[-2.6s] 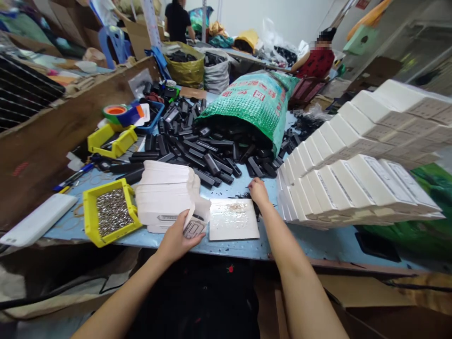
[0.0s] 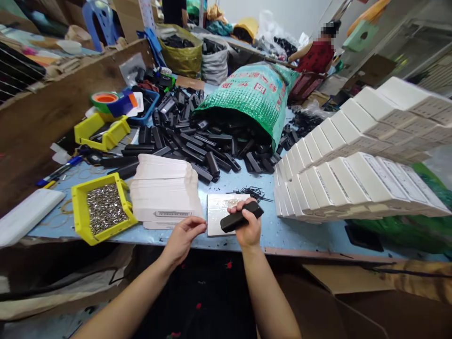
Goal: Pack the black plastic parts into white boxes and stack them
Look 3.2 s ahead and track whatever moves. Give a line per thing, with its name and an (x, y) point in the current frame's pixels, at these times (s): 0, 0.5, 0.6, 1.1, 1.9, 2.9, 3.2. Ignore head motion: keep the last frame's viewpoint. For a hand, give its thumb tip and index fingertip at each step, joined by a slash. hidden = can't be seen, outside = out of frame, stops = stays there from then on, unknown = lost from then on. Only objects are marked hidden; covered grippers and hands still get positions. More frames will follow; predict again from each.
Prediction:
white cardboard box: (169, 215) (169, 215) (173, 219) (177, 237) (196, 248) (211, 232) (194, 225)
black plastic part: (240, 218) (237, 220) (253, 230) (246, 214) (246, 214) (239, 231) (192, 226)
left hand: (204, 226)/(201, 223) (211, 229)/(203, 224) (191, 228)/(189, 217) (187, 230)/(190, 221) (212, 244)/(200, 201) (205, 243)/(194, 221) (199, 235)/(190, 211)
right hand: (245, 210)/(246, 205) (247, 211)/(246, 213) (237, 219)/(240, 220) (219, 218)/(221, 205) (210, 233)/(201, 220) (219, 245)/(228, 217) (245, 185)/(241, 187)

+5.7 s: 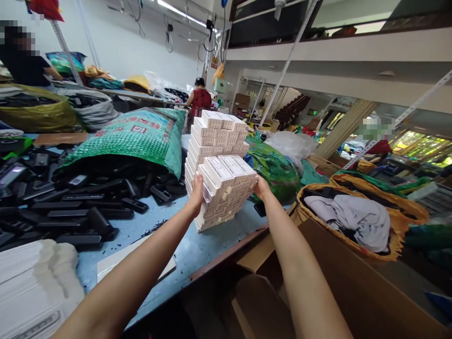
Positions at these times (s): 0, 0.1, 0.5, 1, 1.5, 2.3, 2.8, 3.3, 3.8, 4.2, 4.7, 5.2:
black plastic part: hidden hidden hidden hidden (152, 249) (94, 278) (102, 279) (131, 260) (106, 269) (106, 269) (106, 269) (119, 266)

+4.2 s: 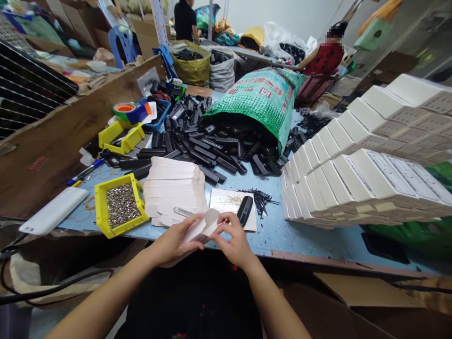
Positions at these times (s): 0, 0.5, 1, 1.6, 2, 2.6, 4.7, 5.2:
white cardboard box: (196, 233) (198, 241) (179, 214) (223, 229) (219, 221) (211, 224) hidden hidden
black plastic part: (244, 211) (244, 211) (253, 215) (224, 230) (220, 222) hidden hidden hidden
black plastic part: hidden hidden hidden hidden hidden hidden (268, 164) (232, 173)
left hand: (200, 246)/(203, 218) (215, 239)/(207, 199) (173, 204)/(177, 196) (228, 243)/(222, 218) (223, 234)/(217, 213) (217, 230)/(208, 197) (126, 201)/(129, 203) (180, 216)/(179, 213)
right hand: (213, 233)/(213, 235) (213, 226)/(205, 216) (246, 218)/(250, 204) (261, 200)/(257, 204) (254, 204)/(256, 197) (215, 220)/(208, 212) (437, 169)/(440, 160) (230, 183)/(231, 177)

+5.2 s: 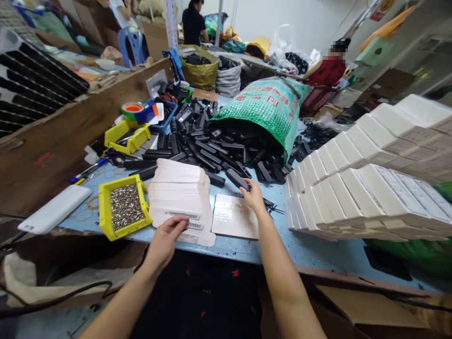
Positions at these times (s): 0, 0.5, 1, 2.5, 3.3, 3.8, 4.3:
white cardboard box: (180, 216) (180, 216) (180, 219) (199, 259) (225, 247) (217, 228) (215, 230)
black plastic part: (238, 180) (238, 222) (247, 225) (251, 216) (235, 248) (219, 227) hidden
left hand: (187, 223)/(185, 219) (218, 230)/(207, 223) (184, 236)/(188, 223) (219, 245)/(209, 210) (224, 252)/(215, 225) (219, 238)/(217, 215) (220, 238)/(215, 208)
right hand: (236, 190)/(238, 184) (256, 208)/(255, 209) (244, 217)/(247, 217) (231, 235)/(222, 221) (247, 238)/(248, 217) (258, 214)/(258, 207) (222, 224)/(216, 215)

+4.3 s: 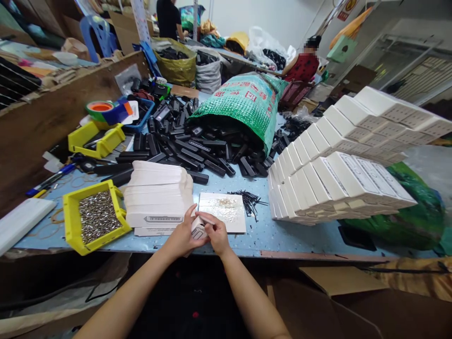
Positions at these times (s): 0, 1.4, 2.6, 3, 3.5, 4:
white cardboard box: (158, 219) (158, 219) (158, 219) (164, 221) (172, 238) (190, 232)
black plastic part: hidden (251, 168) (218, 218) (216, 227) (230, 210) (230, 210)
left hand: (205, 236)/(198, 206) (110, 213)/(105, 217) (199, 229)/(194, 224) (169, 233)/(173, 218) (178, 235)/(184, 233) (186, 250)/(190, 227)
right hand: (203, 222)/(198, 213) (269, 176)/(273, 171) (232, 205)/(230, 204) (214, 218)/(217, 220) (198, 227)/(196, 215) (204, 231)/(201, 227)

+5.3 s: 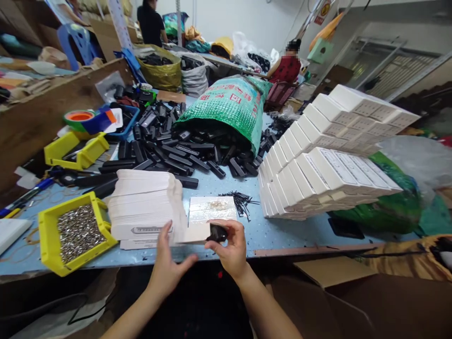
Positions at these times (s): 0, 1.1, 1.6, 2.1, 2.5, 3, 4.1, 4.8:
white cardboard box: (194, 234) (192, 232) (192, 243) (367, 163) (359, 164) stops
white cardboard box: (145, 230) (145, 230) (145, 230) (145, 230) (145, 230) (145, 230) (152, 231) (163, 243)
black plastic part: hidden hidden hidden hidden (215, 169) (212, 212) (223, 212) (216, 212)
left hand: (195, 246)/(190, 228) (199, 240)/(191, 209) (185, 226)/(178, 210) (94, 223)/(94, 232) (85, 227)/(92, 221) (177, 229)/(179, 226) (151, 241)/(160, 225) (172, 263)/(167, 225)
right hand: (203, 248)/(212, 223) (194, 231)/(188, 220) (187, 268)/(202, 219) (341, 155)/(362, 141) (216, 173)/(218, 166) (210, 214)/(205, 213) (222, 198)/(226, 196) (177, 252)/(180, 253)

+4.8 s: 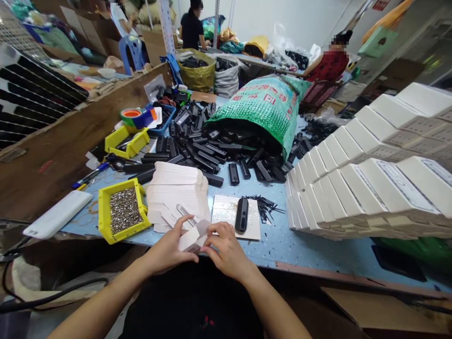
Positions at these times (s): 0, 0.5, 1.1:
white cardboard box: (192, 236) (194, 255) (190, 262)
left hand: (197, 257)/(194, 219) (212, 250)/(203, 208) (208, 248)/(201, 214)
right hand: (203, 247)/(205, 248) (209, 236)/(201, 228) (216, 240)/(207, 224)

